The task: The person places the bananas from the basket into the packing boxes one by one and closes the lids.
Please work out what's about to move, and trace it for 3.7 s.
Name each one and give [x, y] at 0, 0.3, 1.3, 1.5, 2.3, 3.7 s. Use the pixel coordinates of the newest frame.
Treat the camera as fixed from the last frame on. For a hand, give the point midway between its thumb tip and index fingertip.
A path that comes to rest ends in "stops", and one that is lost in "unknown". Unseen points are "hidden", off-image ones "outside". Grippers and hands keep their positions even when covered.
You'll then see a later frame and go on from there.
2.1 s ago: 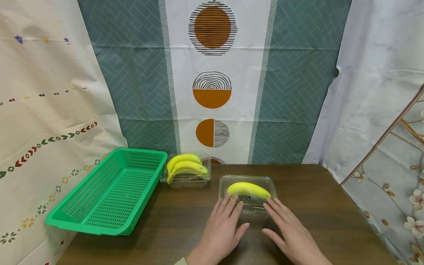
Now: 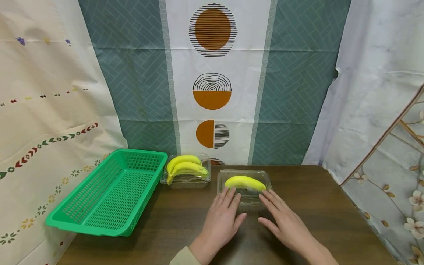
clear plastic box with one banana: [244, 188] [243, 186] [242, 181] [241, 180] [240, 176] hidden
left hand: [241, 205] [240, 203] [237, 195] [237, 194] unknown
right hand: [258, 208] [257, 205] [253, 198] [253, 196] [251, 191] unknown

